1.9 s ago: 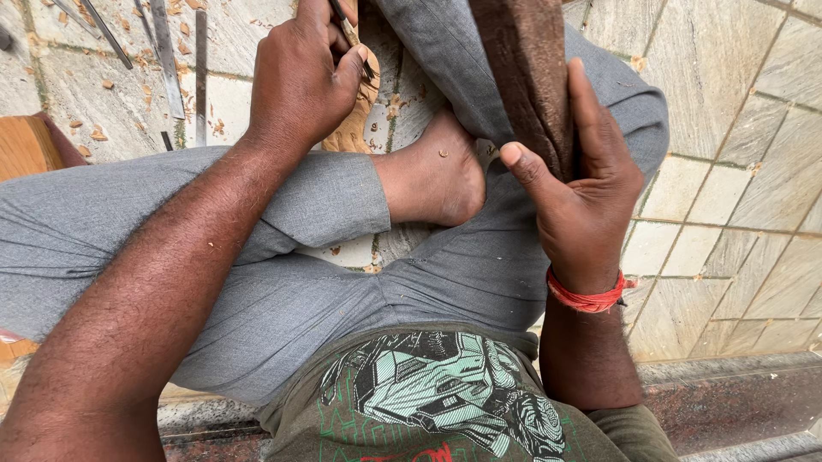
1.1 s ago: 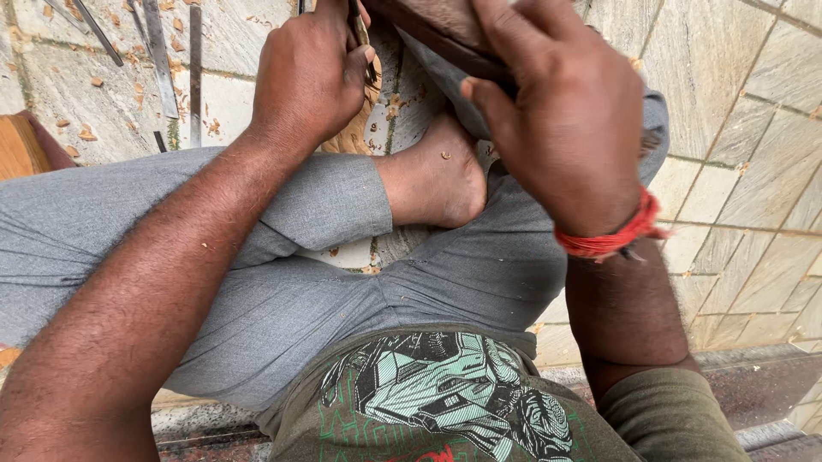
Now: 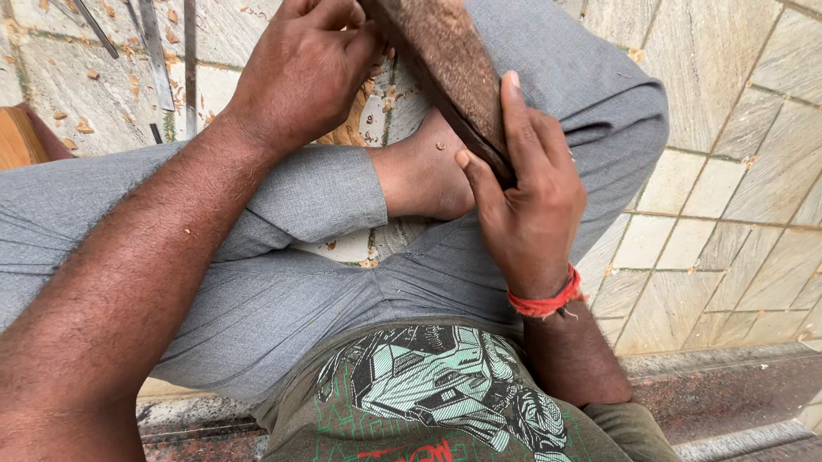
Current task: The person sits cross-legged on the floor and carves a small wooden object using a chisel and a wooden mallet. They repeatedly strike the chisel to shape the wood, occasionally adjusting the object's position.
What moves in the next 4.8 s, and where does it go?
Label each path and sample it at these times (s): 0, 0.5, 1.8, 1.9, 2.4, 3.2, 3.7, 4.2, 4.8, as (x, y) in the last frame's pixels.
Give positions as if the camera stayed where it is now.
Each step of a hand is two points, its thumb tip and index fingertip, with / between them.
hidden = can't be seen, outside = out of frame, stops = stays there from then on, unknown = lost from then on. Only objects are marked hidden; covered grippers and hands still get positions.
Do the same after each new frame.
dark wooden mallet: (447, 71) (447, 72) (513, 9) outside outside (491, 24) (441, 43) (448, 55) (533, 50)
thin metal chisel: hidden hidden (354, 13) (358, 12) (366, 19) (376, 22) (372, 34) (350, 27) (351, 14)
left hand: (368, 50)/(374, 35) (370, 65)/(362, 49) (360, 30)/(340, 21) (361, 31)/(343, 4) (352, 28)/(350, 11) (368, 40)/(367, 6) (367, 45)/(363, 21) (341, 48)/(329, 33) (355, 31)/(337, 36)
right hand: (461, 152)/(519, 85) (470, 168)/(526, 101) (475, 69)/outside (468, 48)/outside (480, 32)/outside (480, 91)/outside (463, 132)/(513, 52) (471, 154)/(526, 68) (509, 140)/(575, 62)

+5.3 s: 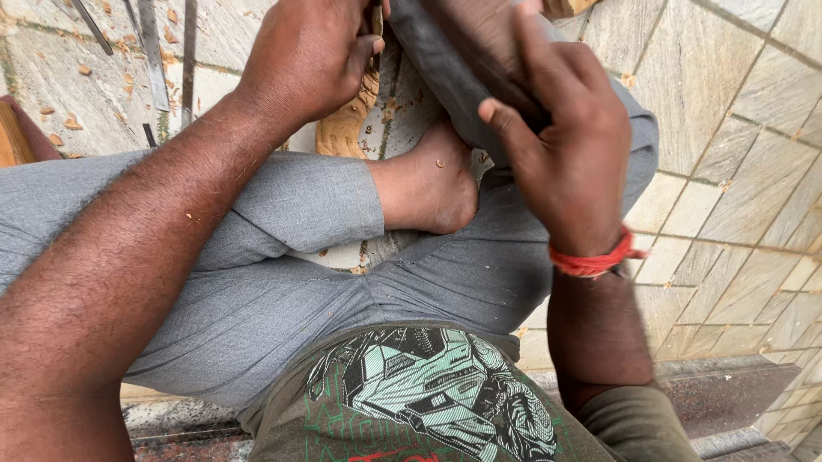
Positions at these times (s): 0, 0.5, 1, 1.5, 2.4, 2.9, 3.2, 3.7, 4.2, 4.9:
dark wooden mallet: (488, 45) (519, 56) (493, 75) (544, 85) (591, 222) (595, 220) (597, 224) (595, 222) (599, 216) (716, 122)
thin metal chisel: (376, 23) (387, 29) (401, 30) outside outside outside outside outside outside outside
left hand: (376, 40)/(367, 11) (383, 49)/(384, 14) (376, 41)/(381, 19) (356, 47)/(348, 29) (229, 50)/(200, 28) (201, 13)/outside (218, 20)/outside (247, 36)/(219, 32) (345, 12)/outside (367, 21)/(386, 3)
right hand: (491, 112)/(545, 17) (492, 115)/(549, 20) (474, 146)/(539, 77) (517, 179)/(592, 111) (561, 240)/(577, 242) (566, 229)/(596, 230) (567, 233)/(597, 231) (566, 233)/(596, 231) (567, 231)/(594, 227) (623, 195)/(728, 152)

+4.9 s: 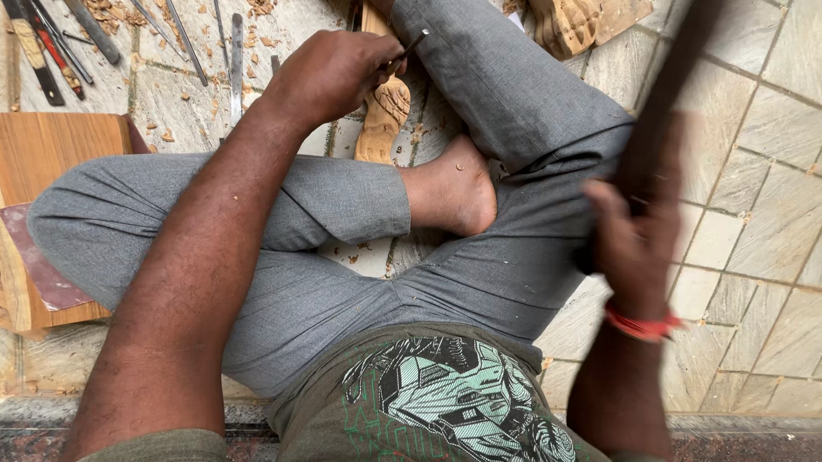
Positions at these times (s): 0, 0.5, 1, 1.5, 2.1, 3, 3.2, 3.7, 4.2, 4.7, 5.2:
dark wooden mallet: (658, 115) (470, 104) (470, 122) (487, 125) (477, 121) (482, 124) (480, 122) (480, 127) (477, 124) (469, 116) (448, 99)
thin metal chisel: (403, 54) (397, 69) (411, 79) (425, 83) (357, 35) (267, 71) (267, 71) (267, 71) (267, 71) hidden hidden
flat black chisel: outside outside outside outside outside outside outside outside (362, 41) (377, 50) (378, 56)
left hand: (381, 72)/(395, 59) (386, 70)/(404, 65) (385, 72)/(409, 71) (397, 76)/(413, 77) (340, 55)/(351, 42) (237, 34)/(237, 37) (197, 61)/(178, 68) (270, 90)/(254, 99) (367, 75)/(355, 37) (379, 73)/(374, 63) (379, 77)/(374, 61)
right hand: (597, 189)/(672, 137) (451, 165)/(503, 91) (446, 175)/(506, 112) (449, 177)/(510, 117) (451, 177)/(500, 117) (453, 174)/(502, 117) (452, 172)/(501, 116) (452, 174)/(501, 116) (450, 174)/(499, 117) (445, 173)/(494, 107) (423, 149)/(469, 59)

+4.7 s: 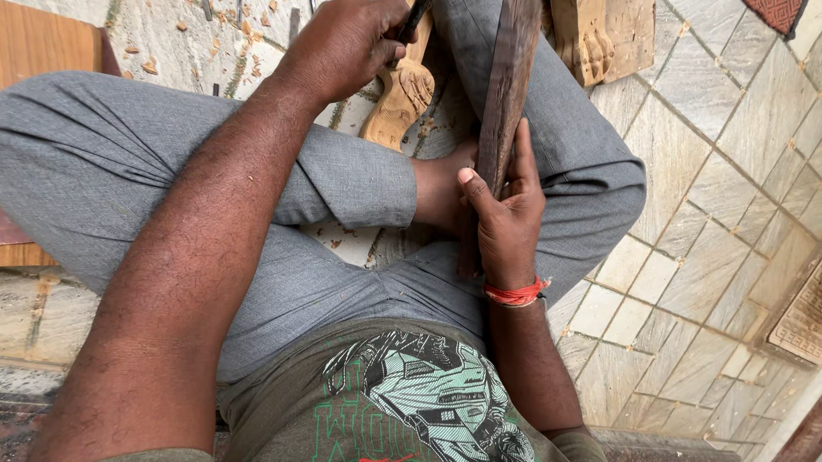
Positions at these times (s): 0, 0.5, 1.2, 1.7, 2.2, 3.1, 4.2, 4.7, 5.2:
dark wooden mallet: (501, 122) (507, 103) (498, 81) (499, 77) (498, 85) (485, 77) (514, 79) (523, 86) (528, 86)
left hand: (407, 49)/(403, 36) (403, 52)/(402, 33) (401, 57)/(395, 25) (398, 63)/(398, 14) (387, 57)/(394, 30) (400, 64)/(397, 26) (409, 59)/(402, 20) (406, 52)/outside (407, 52)/(395, 28)
right hand: (465, 174)/(523, 119) (465, 147)/(540, 70) (476, 135)/(545, 50) (471, 133)/(538, 62) (464, 133)/(536, 71) (474, 136)/(531, 70) (486, 133)/(555, 58) (492, 142)/(569, 67) (498, 140)/(566, 60)

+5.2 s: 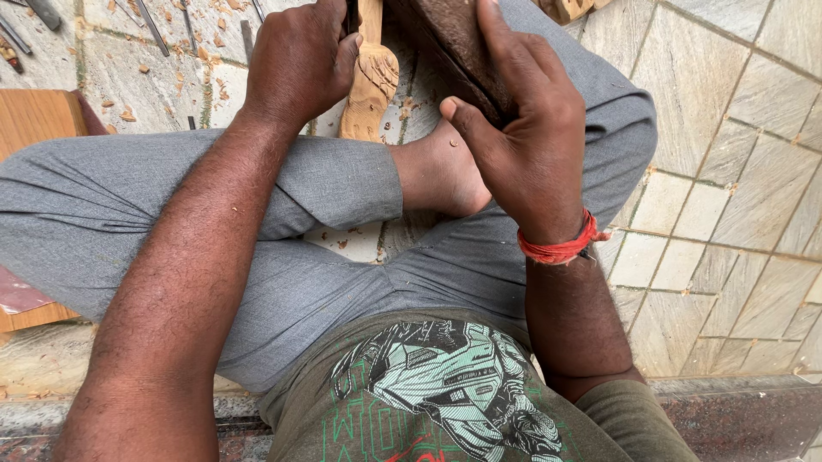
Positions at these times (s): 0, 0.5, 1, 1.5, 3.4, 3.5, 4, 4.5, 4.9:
dark wooden mallet: (456, 49) (453, 46) (530, 74) (682, 125) (473, 20) (478, 19) (475, 20) (461, 23) (492, 22)
flat black chisel: (352, 18) (357, 16) (386, 105) (292, 22) (368, 51) (365, 54) (369, 53) (369, 49) (357, 50)
left hand: (356, 38)/(337, 16) (356, 42)/outside (366, 81)/(362, 80) (312, 25)/(314, 17) (371, 67)/(356, 38) (372, 67)/(356, 39) (373, 70)/(358, 44) (375, 79)/(355, 55) (360, 56)/(350, 39)
right hand: (445, 113)/(483, 10) (448, 112)/(486, 10) (510, 138)/(572, 52) (643, 168)/(699, 118) (457, 26)/(473, 20) (459, 25)/(478, 25) (460, 36)/(471, 16) (463, 57)/(467, 13) (469, 47)/(478, 21)

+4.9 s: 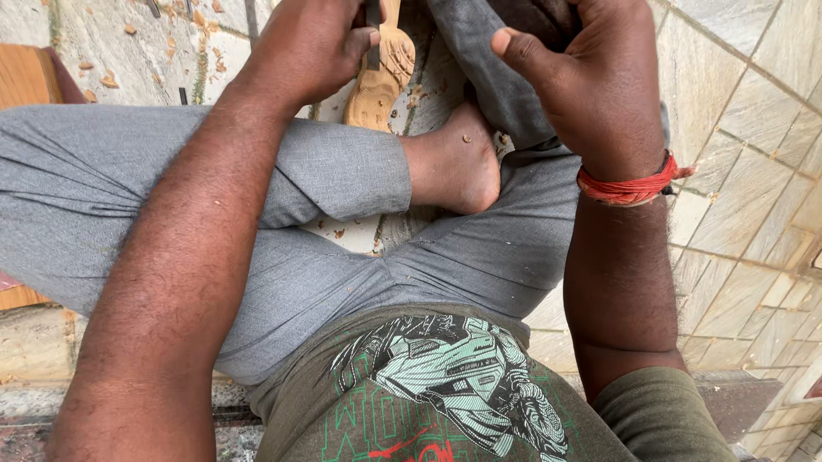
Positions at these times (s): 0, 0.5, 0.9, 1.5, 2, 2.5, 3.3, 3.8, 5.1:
dark wooden mallet: (539, 18) (521, 20) (523, 26) (540, 31) (509, 32) (524, 38) (512, 22) (622, 67) (472, 5)
flat black chisel: (372, 28) (383, 30) (381, 34) (376, 25) (377, 34) (377, 38) (376, 26) hidden (398, 4)
left hand: (375, 36)/(365, 15) (381, 43)/(373, 15) (381, 45)/(371, 6) (378, 40)/(368, 19) (377, 41)/(369, 17) (372, 48)/(363, 23) (380, 46)/(367, 29) outside (372, 22)/(376, 8)
right hand: (510, 42)/(525, 15) (506, 39)/(519, 9) (503, 47)/(503, 8) (497, 62)/(523, 1) (497, 63)/(521, 10) (484, 66)/outside (479, 69)/outside (610, 115)/(625, 72) (488, 93)/outside

